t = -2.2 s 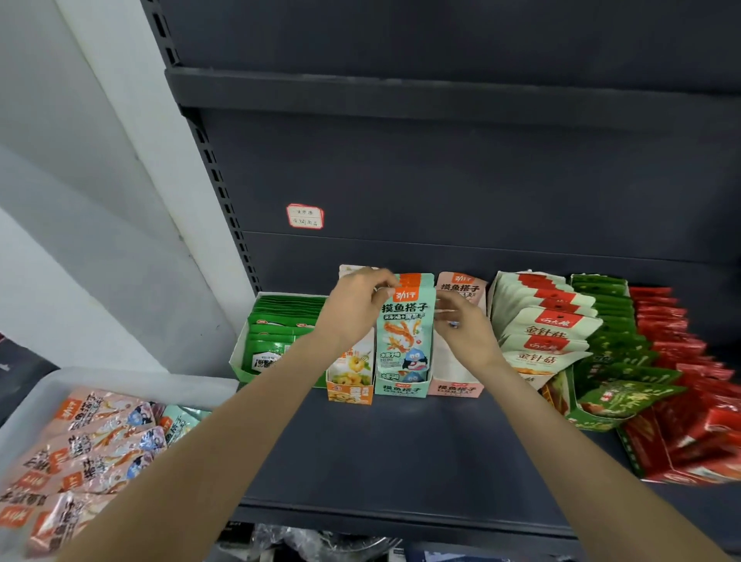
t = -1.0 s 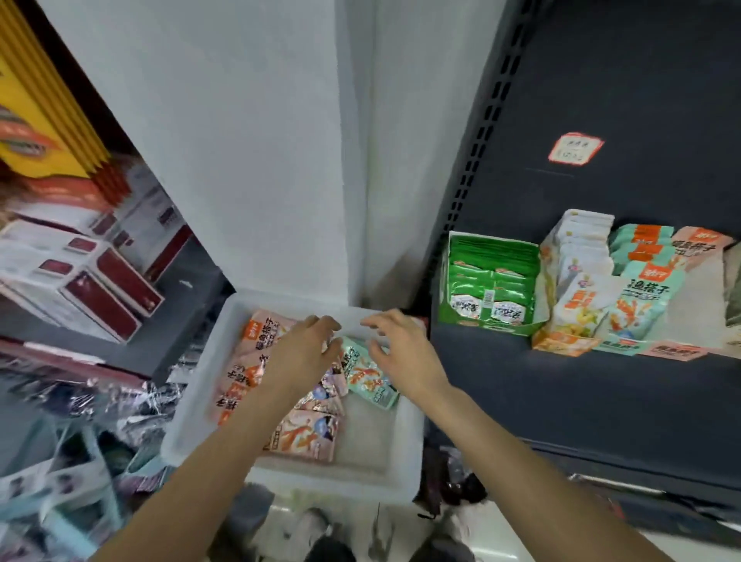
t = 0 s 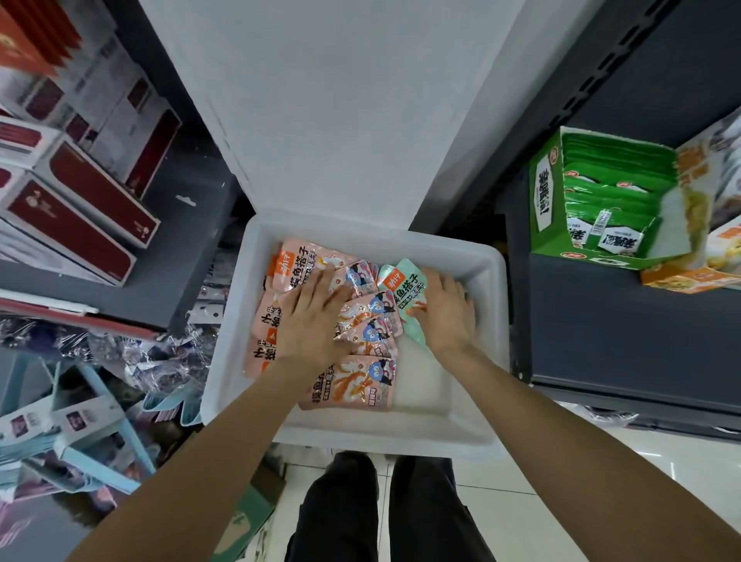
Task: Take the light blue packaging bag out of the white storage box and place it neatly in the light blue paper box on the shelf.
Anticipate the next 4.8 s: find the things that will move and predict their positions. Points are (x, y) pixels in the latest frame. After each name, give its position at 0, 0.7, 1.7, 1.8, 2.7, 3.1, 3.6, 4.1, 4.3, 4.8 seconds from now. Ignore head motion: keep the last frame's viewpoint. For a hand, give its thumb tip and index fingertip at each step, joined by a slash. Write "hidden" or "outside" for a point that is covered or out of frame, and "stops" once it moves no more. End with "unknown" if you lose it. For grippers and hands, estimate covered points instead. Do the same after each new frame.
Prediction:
light blue snack bag: (411, 295) (471, 264) outside outside outside hidden hidden hidden hidden hidden
light blue snack bag: hidden (406, 269) outside outside outside outside outside stops
bunch of light blue snack bags: hidden hidden (425, 298) (425, 298) (425, 298) (425, 298) (425, 298) (425, 298) (425, 298) (406, 301)
left hand: (354, 337)/(347, 277) (382, 246)/(393, 238) outside outside outside outside (579, 240)/(579, 223) (355, 325)/(341, 265) (348, 342)/(334, 269) (347, 340)/(333, 270)
right hand: (413, 306)/(427, 268) (461, 253)/(460, 242) outside outside outside outside (643, 259)/(625, 233) (397, 318)/(409, 274) (408, 319)/(417, 269) (399, 329)/(422, 284)

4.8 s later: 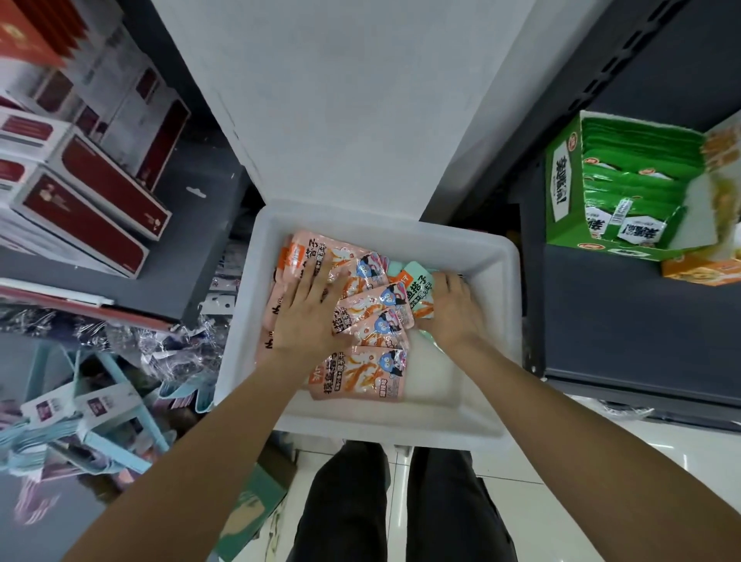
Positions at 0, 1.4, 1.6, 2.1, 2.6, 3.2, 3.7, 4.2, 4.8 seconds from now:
bunch of light blue snack bags: (417, 292) (433, 299) (444, 275) (532, 247) outside outside outside outside outside
left hand: (357, 331)/(343, 261) (354, 325)/(345, 266) (373, 296)/(369, 277) (467, 219)/(481, 212) outside outside outside outside outside
right hand: (409, 320)/(433, 275) (447, 297)/(458, 282) (462, 276)/(476, 265) (558, 256)/(559, 252) outside outside outside outside outside

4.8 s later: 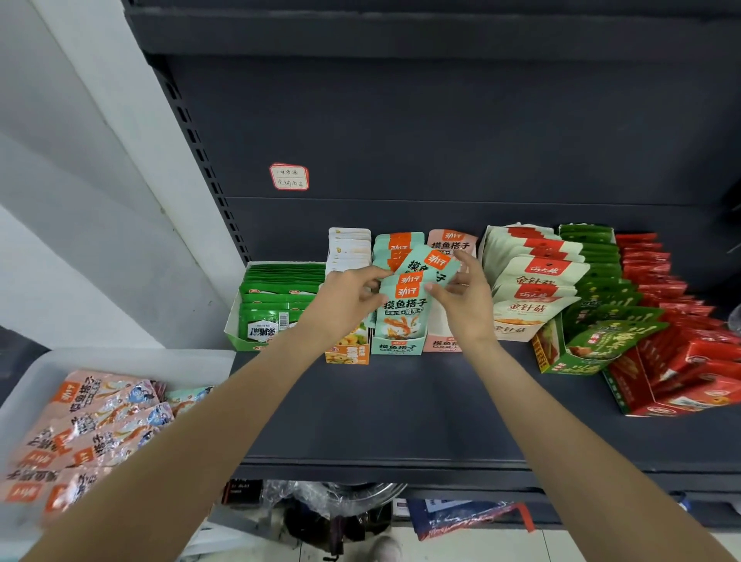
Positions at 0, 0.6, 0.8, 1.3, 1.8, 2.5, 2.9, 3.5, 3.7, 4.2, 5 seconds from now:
light blue snack bag: (189, 399) (189, 399) (189, 399) (189, 399) (189, 399) (194, 420) (162, 398) (204, 335) (288, 319) (380, 295) (403, 317)
left hand: (385, 295)/(390, 273) (377, 288)/(383, 260) (379, 290)/(384, 266) (245, 320)/(249, 301) (153, 400)/(163, 373) (191, 442)/(202, 392) (169, 426)/(166, 369) (196, 347)/(173, 282) (252, 304)/(248, 283) (368, 264)/(377, 259) (357, 321)/(390, 288)
right hand: (427, 281)/(449, 252) (418, 277)/(416, 259) (414, 295)/(413, 268) (257, 322)/(251, 297) (194, 409)/(213, 364) (205, 422)/(217, 374) (198, 420)/(215, 375) (249, 337)/(234, 343) (343, 318)/(333, 326) (411, 307)/(418, 272) (418, 312)/(424, 271)

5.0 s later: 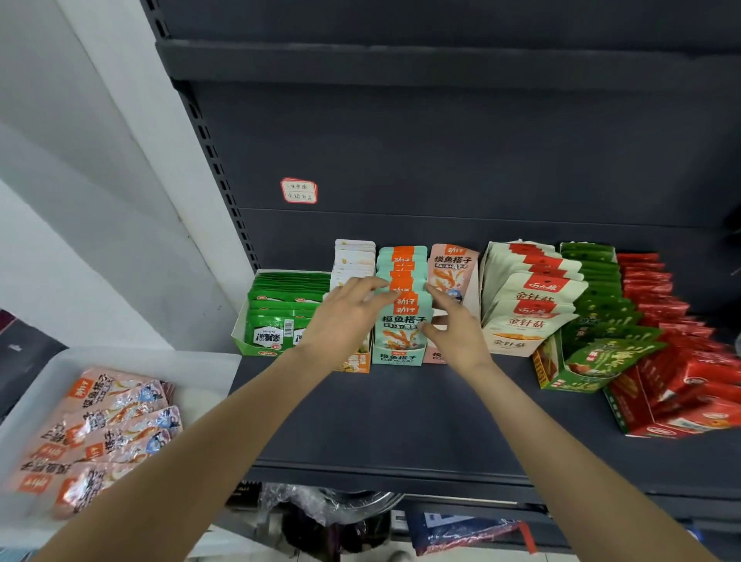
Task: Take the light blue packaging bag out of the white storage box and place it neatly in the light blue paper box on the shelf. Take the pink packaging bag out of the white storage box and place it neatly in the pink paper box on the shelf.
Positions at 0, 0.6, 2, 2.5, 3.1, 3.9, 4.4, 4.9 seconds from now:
pink snack bag: (93, 487) (93, 487) (118, 452) (83, 442) (3, 440) (219, 306) (388, 252) (416, 236)
pink snack bag: hidden hidden (163, 413) (150, 416) (130, 428) (342, 308) (473, 242) (455, 263)
left hand: (358, 330)/(391, 298) (323, 314)/(329, 297) (86, 466)/(89, 422) (61, 446)/(69, 441) (7, 427)/(23, 405) (239, 248)/(254, 248) (367, 199)/(379, 197) (389, 193)/(400, 191)
right hand: (418, 323)/(425, 283) (360, 317)/(351, 289) (150, 444)/(171, 413) (133, 437)/(141, 428) (133, 418)/(136, 411) (356, 262)/(351, 266) (513, 211)/(508, 213) (473, 235)/(470, 234)

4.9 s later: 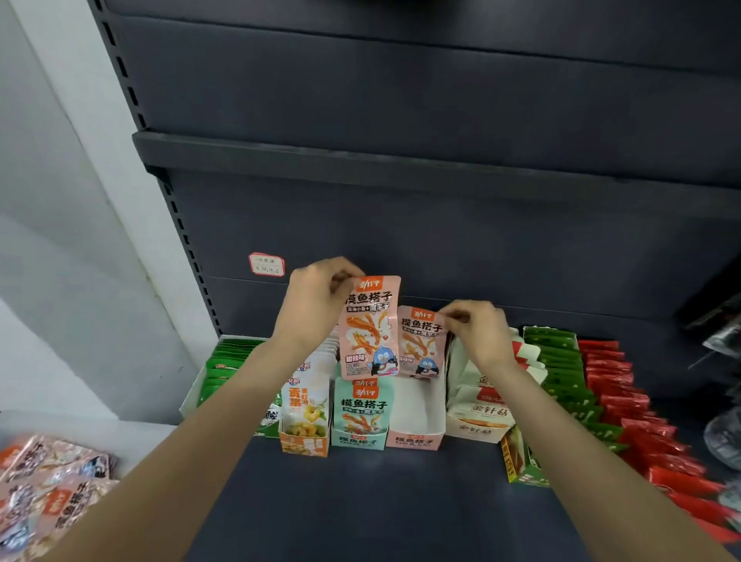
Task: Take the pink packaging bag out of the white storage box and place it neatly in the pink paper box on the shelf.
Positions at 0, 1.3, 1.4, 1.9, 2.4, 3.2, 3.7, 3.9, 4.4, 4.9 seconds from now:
pink snack bag: (369, 327) (420, 362) (419, 366) (416, 387) (414, 402) stops
pink snack bag: hidden hidden hidden hidden hidden (34, 515) (64, 511) (65, 517) outside outside
pink snack bag: outside outside outside outside outside outside outside outside outside (26, 551)
left hand: (351, 277)/(362, 275) (414, 325)/(422, 324) (411, 328)/(419, 328) (405, 337)/(418, 331) (362, 323)/(363, 310) outside outside/(10, 489) outside/(14, 493) outside outside
right hand: (437, 317)/(434, 315) (459, 357)/(469, 311) (460, 356)/(470, 310) (456, 353)/(462, 311) (385, 337)/(383, 309) (48, 530)/(74, 490) (56, 544)/(109, 477) (60, 556)/(110, 493) (40, 548)/(79, 500) (39, 512)/(36, 512)

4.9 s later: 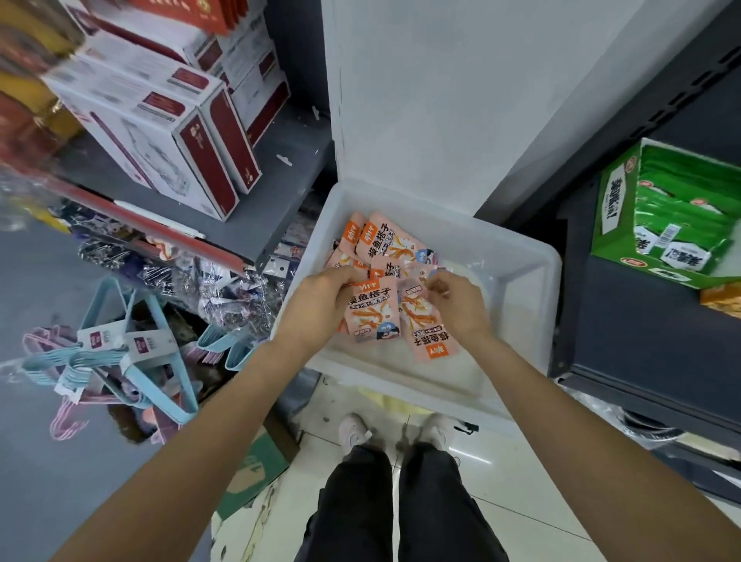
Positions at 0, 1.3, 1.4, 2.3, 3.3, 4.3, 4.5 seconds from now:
pink snack bag: (372, 308) outside outside outside outside outside outside
pink snack bag: (426, 321) outside outside outside outside hidden hidden
left hand: (351, 285)/(364, 277) outside outside outside outside (575, 262)/(563, 234) (419, 290)/(410, 258)
right hand: (424, 291)/(423, 290) outside outside outside outside (686, 255)/(668, 222) (505, 290)/(500, 256)

